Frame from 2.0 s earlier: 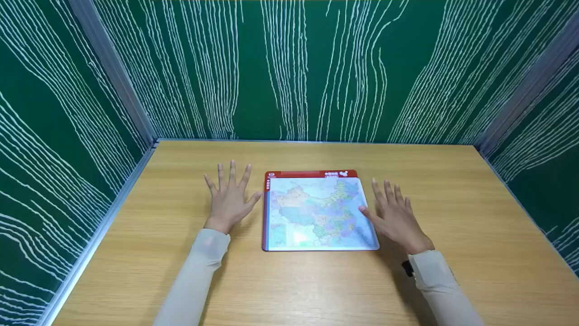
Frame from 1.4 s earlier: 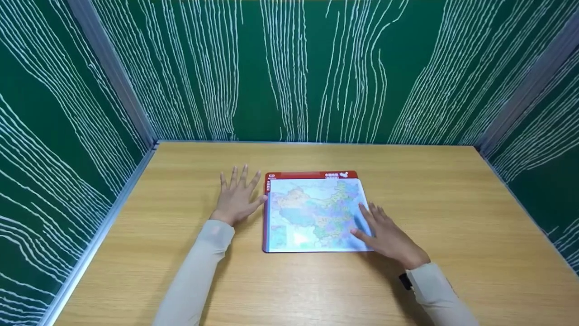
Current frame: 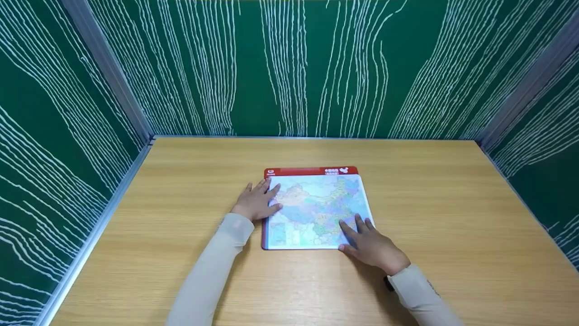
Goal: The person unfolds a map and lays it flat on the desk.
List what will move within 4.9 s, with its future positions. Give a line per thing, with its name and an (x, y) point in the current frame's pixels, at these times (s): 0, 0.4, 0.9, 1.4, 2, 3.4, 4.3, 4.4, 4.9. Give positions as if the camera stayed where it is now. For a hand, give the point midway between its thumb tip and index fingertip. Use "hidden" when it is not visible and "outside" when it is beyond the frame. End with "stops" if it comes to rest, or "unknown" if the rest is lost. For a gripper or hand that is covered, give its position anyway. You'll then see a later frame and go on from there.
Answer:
right hand: (352, 232) (352, 233) (352, 233) (354, 232) (356, 229) (361, 221) (362, 214) stops

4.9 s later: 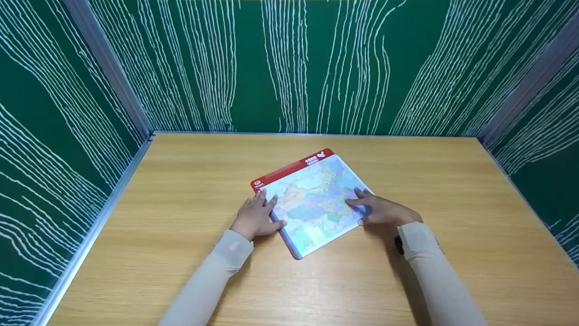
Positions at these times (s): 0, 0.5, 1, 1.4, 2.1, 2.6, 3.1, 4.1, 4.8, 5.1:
right hand: (362, 211) (363, 211) (356, 212) (345, 219) (330, 231) (327, 233) (330, 229) (330, 231) (333, 233) (335, 233)

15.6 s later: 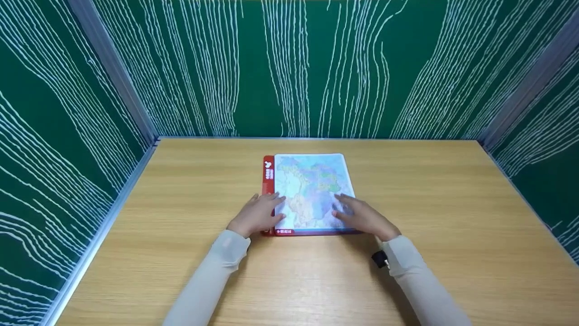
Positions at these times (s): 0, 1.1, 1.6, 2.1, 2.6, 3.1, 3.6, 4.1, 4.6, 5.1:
left hand: (298, 206) (272, 180) (272, 184) (269, 185) (272, 187) (274, 190) stops
right hand: (345, 202) (371, 183) (368, 191) (364, 193) (364, 194) (364, 198) stops

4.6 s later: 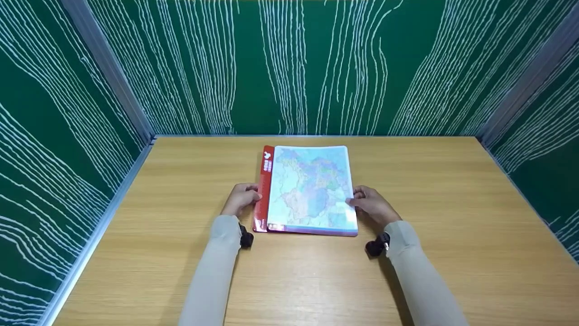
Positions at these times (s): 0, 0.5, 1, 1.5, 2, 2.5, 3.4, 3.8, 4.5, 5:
left hand: (272, 190) (270, 190) (270, 191) (271, 194) (270, 195) (269, 193) (269, 194) (268, 194) (267, 193) (261, 194)

